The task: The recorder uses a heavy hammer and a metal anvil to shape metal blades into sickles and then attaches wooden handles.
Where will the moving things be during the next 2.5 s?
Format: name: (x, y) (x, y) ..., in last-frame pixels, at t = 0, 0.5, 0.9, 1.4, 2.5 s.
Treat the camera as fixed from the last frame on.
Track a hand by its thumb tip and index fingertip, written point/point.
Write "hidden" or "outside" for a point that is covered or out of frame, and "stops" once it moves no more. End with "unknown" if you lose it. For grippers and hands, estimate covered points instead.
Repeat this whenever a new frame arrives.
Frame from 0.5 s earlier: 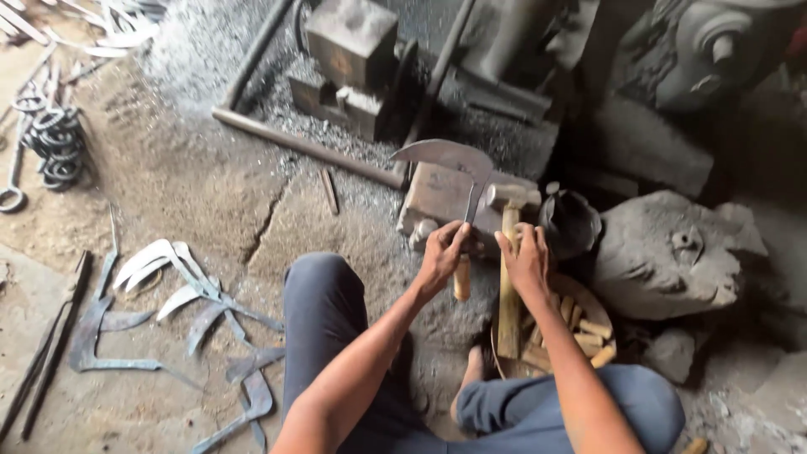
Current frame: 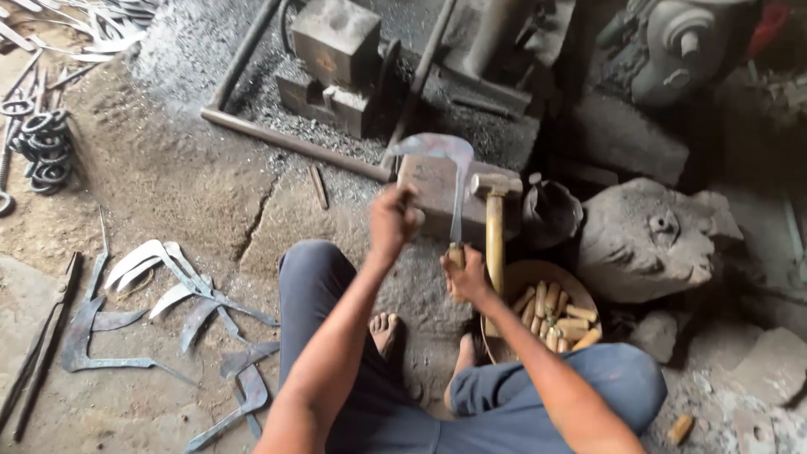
curved sickle with wooden handle: (459, 202) (454, 253) (454, 216) (449, 207) (453, 223)
heavy hammer with yellowish wooden handle: (496, 227) (496, 227) (496, 227) (498, 210) (523, 151)
left hand: (413, 200)/(416, 192) (440, 245)/(433, 234) (447, 226)/(437, 233) (442, 216)/(446, 234) (448, 234)/(448, 256)
right hand: (441, 261)/(448, 264) (495, 280)/(495, 258) (519, 233)/(533, 224) (481, 217)/(488, 222) (503, 179)/(515, 181)

